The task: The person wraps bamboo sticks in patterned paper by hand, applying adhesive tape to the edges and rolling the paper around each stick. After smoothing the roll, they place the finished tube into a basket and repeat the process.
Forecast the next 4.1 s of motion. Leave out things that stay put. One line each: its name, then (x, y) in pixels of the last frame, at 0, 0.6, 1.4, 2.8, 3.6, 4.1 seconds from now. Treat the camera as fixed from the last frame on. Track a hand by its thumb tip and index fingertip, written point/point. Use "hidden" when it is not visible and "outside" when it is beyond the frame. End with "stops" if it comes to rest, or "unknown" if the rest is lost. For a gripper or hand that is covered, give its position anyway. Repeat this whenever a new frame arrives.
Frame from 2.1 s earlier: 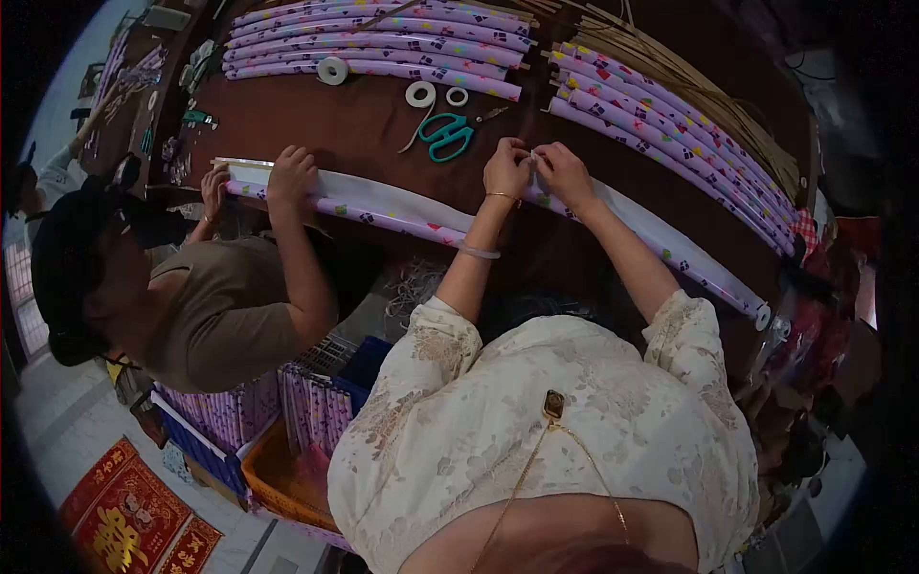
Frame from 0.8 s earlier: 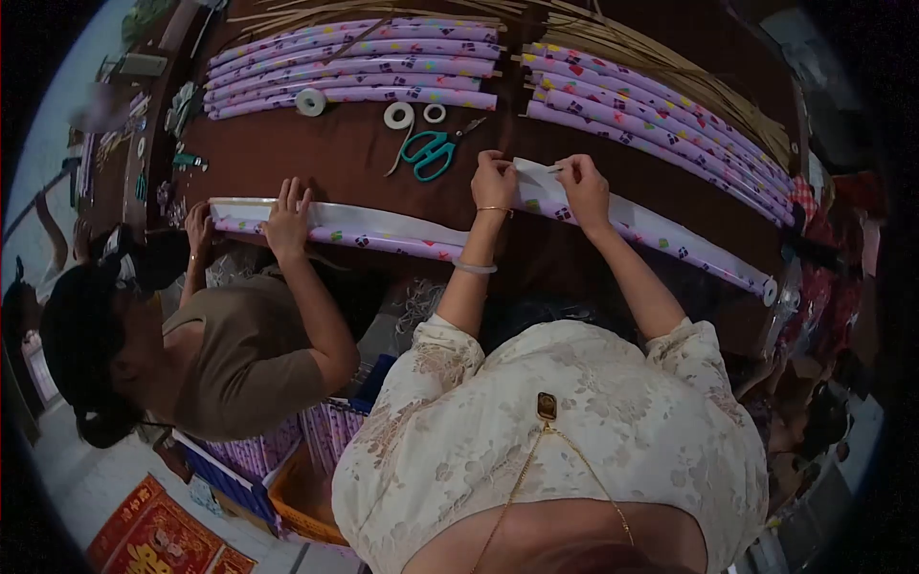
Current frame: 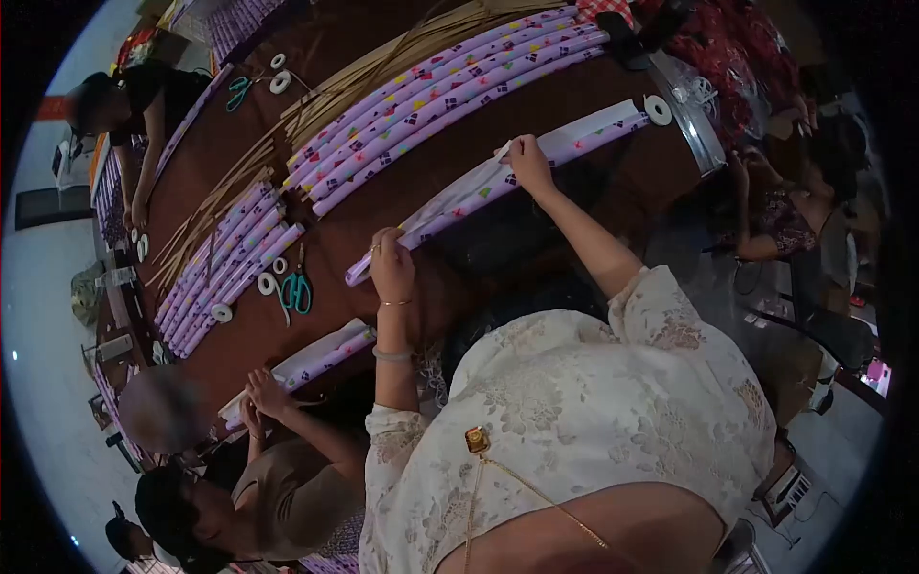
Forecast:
purple patterned paper sheet: (495, 179) (485, 182) (509, 170) (512, 189) (500, 178) (491, 180)
white tape backing strip: (485, 166) (492, 151) (593, 88) (719, 94) hidden hidden
left hand: (389, 242)/(391, 226) (419, 227)/(401, 208) (414, 233)/(401, 210) (404, 244)/(394, 217) (414, 235)/(399, 211) (419, 233)/(402, 207)
right hand: (511, 139)/(511, 143) (552, 111)/(541, 118) (598, 138)/(606, 123) (688, 79)/(691, 83) (591, 153)/(584, 124) (596, 154)/(592, 124)

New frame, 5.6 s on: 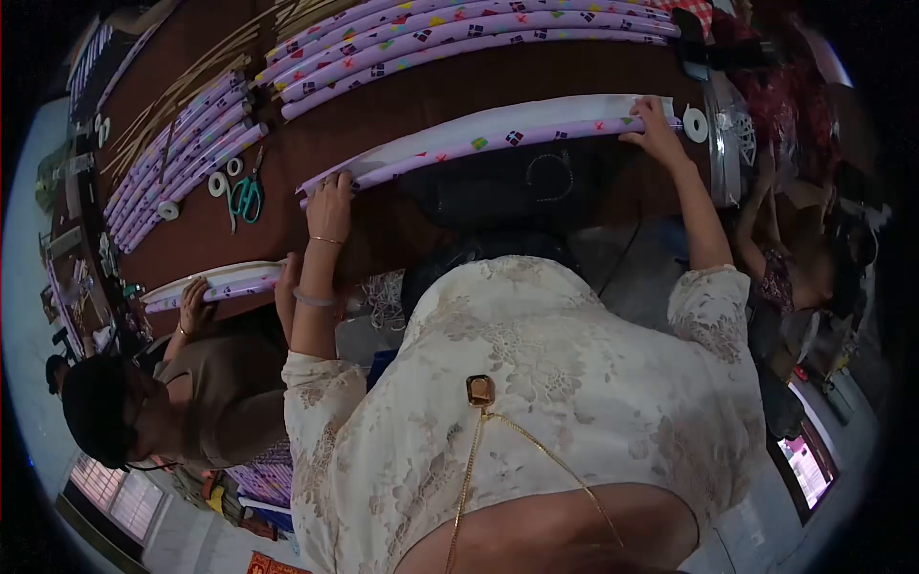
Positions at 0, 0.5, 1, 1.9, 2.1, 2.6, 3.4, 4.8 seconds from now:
left hand: (345, 190)/(346, 178) (341, 187)/(341, 180) (348, 192)/(334, 161) (345, 196)/(326, 158) (346, 198)/(326, 159) (347, 199)/(324, 158) (343, 195)/(321, 152) (340, 188)/(333, 176)
right hand: (626, 136)/(633, 116) (622, 129)/(626, 111) (619, 134)/(629, 114) (623, 136)/(626, 97) (624, 137)/(627, 94) (622, 134)/(630, 103) (656, 133)/(658, 112) (657, 130)/(656, 110)

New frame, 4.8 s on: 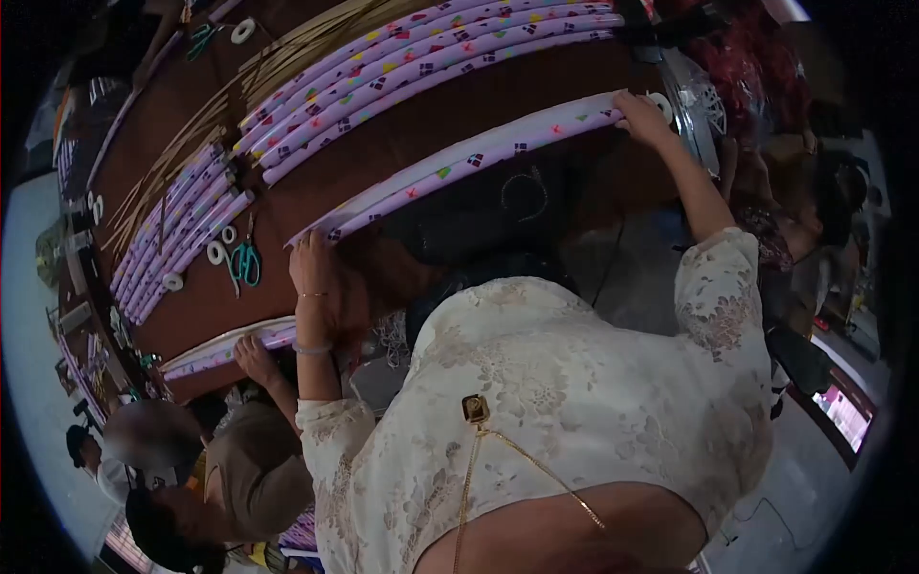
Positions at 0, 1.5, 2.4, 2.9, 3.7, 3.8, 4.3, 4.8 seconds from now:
purple patterned paper sheet: (459, 161) (448, 167) (452, 163) (468, 160) (444, 163) (432, 164) (463, 161) (465, 159)
thin bamboo strip: hidden hidden hidden hidden hidden outside outside (757, 214)
left hand: (330, 242)/(322, 231) (326, 249)/(301, 227) (321, 253)/(309, 234) (321, 257)/(310, 235) (312, 254)/(308, 238) (312, 255)/(309, 239) (322, 247)/(315, 240) (317, 231)/(313, 233)
right hand: (621, 124)/(616, 104) (619, 124)/(611, 107) (621, 124)/(614, 109) (653, 108)/(648, 104) (308, 52)/(316, 46) (303, 44)/(311, 40) unknown

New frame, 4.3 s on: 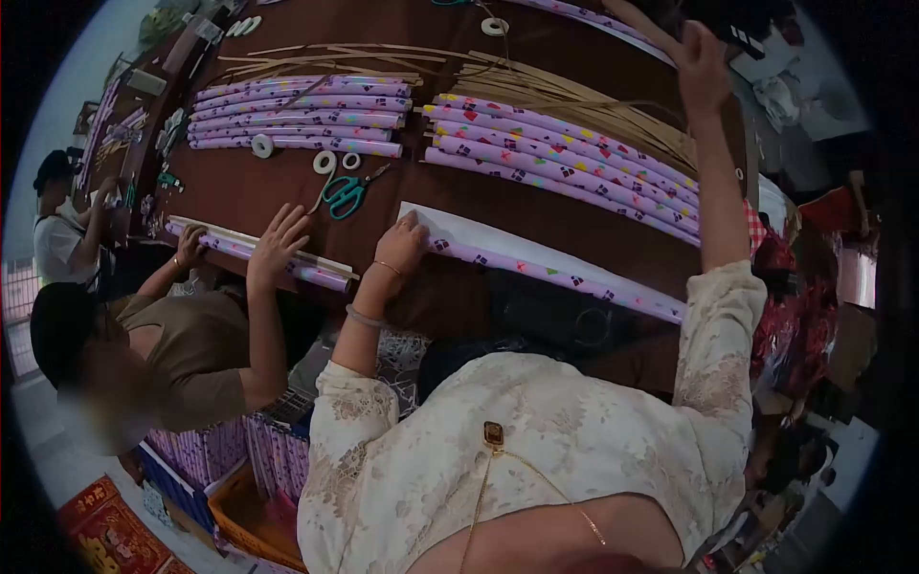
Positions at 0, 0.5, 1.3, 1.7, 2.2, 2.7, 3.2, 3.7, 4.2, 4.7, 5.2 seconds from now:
purple patterned paper sheet: (574, 273) (573, 267) (574, 267) (578, 270) (589, 275) (577, 273) (562, 266) (567, 270) (555, 271) stops
thin bamboo strip: (661, 109) (741, 419) (517, 246) (509, 251) (563, 277) (581, 283) (587, 288) (593, 299) (587, 326) (583, 334) (539, 336)
left hand: (426, 243)/(425, 233) (430, 228)/(423, 226) (432, 229)/(422, 220) (433, 233)/(424, 221) (434, 230)/(424, 224) (431, 228)/(422, 223) (428, 225)/(421, 221) (433, 229)/(421, 231) (458, 268)/(465, 260) (430, 278)/(436, 273) (417, 267)/(425, 262)
right hand: (683, 36)/(688, 24) (745, 477)/(752, 463) (444, 216)/(447, 218) (442, 212)/(446, 216) (496, 241)/(493, 236) (512, 271)/(511, 258) (509, 291)/(507, 282) (497, 306)/(492, 293) (499, 301)/(497, 292) (516, 319)/(515, 312) (565, 332)/(560, 320)

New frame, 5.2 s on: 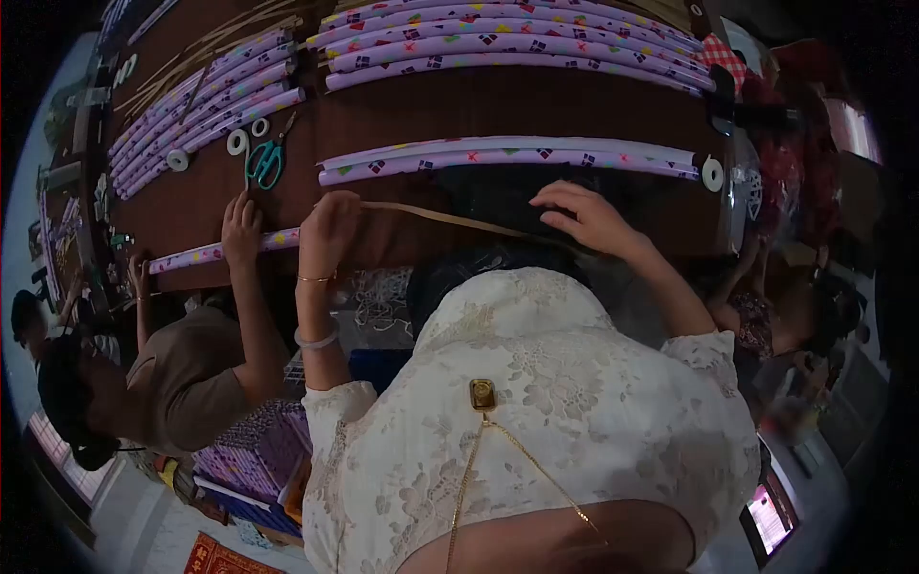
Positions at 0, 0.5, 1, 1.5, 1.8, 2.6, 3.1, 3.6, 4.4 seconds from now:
purple patterned paper sheet: (517, 154) (517, 154) (508, 147) (504, 151) (495, 148) (494, 146) (493, 147) (494, 148) (504, 147)
thin bamboo strip: (517, 234) (497, 206) (494, 149) (479, 136) (472, 134) (473, 131) (470, 132) (471, 132) (488, 128)
left hand: (345, 206)/(352, 197) (312, 204)/(313, 194) (331, 175)/(333, 167) (321, 160)/(315, 156) (313, 155)/(299, 157) stops
right hand: (547, 221)/(538, 207) (521, 213)/(520, 215) (531, 150)/(537, 149) (514, 141)/(525, 140) (509, 138)/(522, 137) stops

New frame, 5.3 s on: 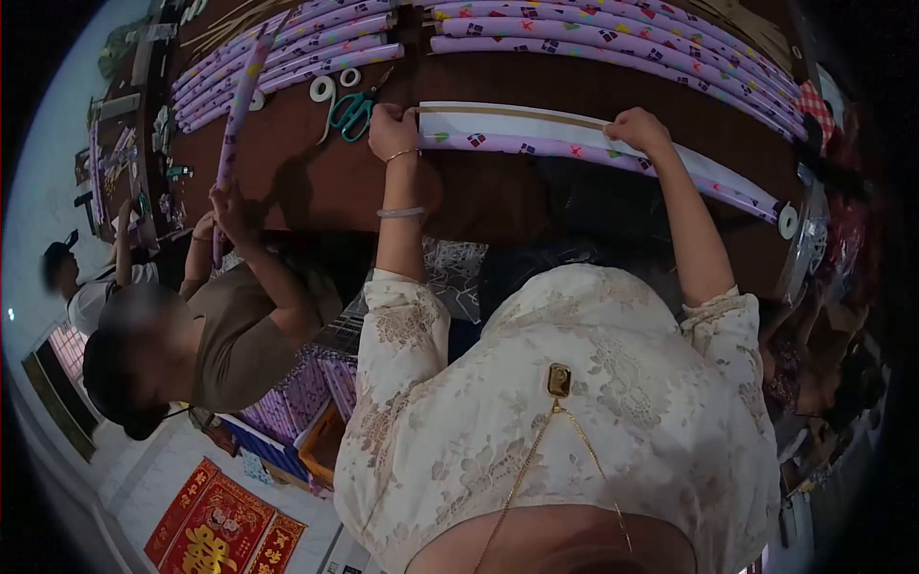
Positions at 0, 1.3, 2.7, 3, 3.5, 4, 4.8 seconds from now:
purple patterned paper sheet: (600, 143) (606, 145) (625, 149) (624, 148) (632, 151) (649, 159) (648, 159)
thin bamboo strip: (595, 123) (603, 124) (624, 131) (622, 133) (637, 138) (654, 144) (653, 143)
left hand: (408, 109)/(392, 111) (479, 104)/(474, 102) (593, 123)/(574, 107) stops
right hand: (608, 133)/(618, 137) (609, 133)/(615, 138) (608, 139)/(626, 145) (626, 140)/(635, 146) (725, 188)/(724, 192) (766, 199)/(767, 201) (762, 194)/(764, 197)

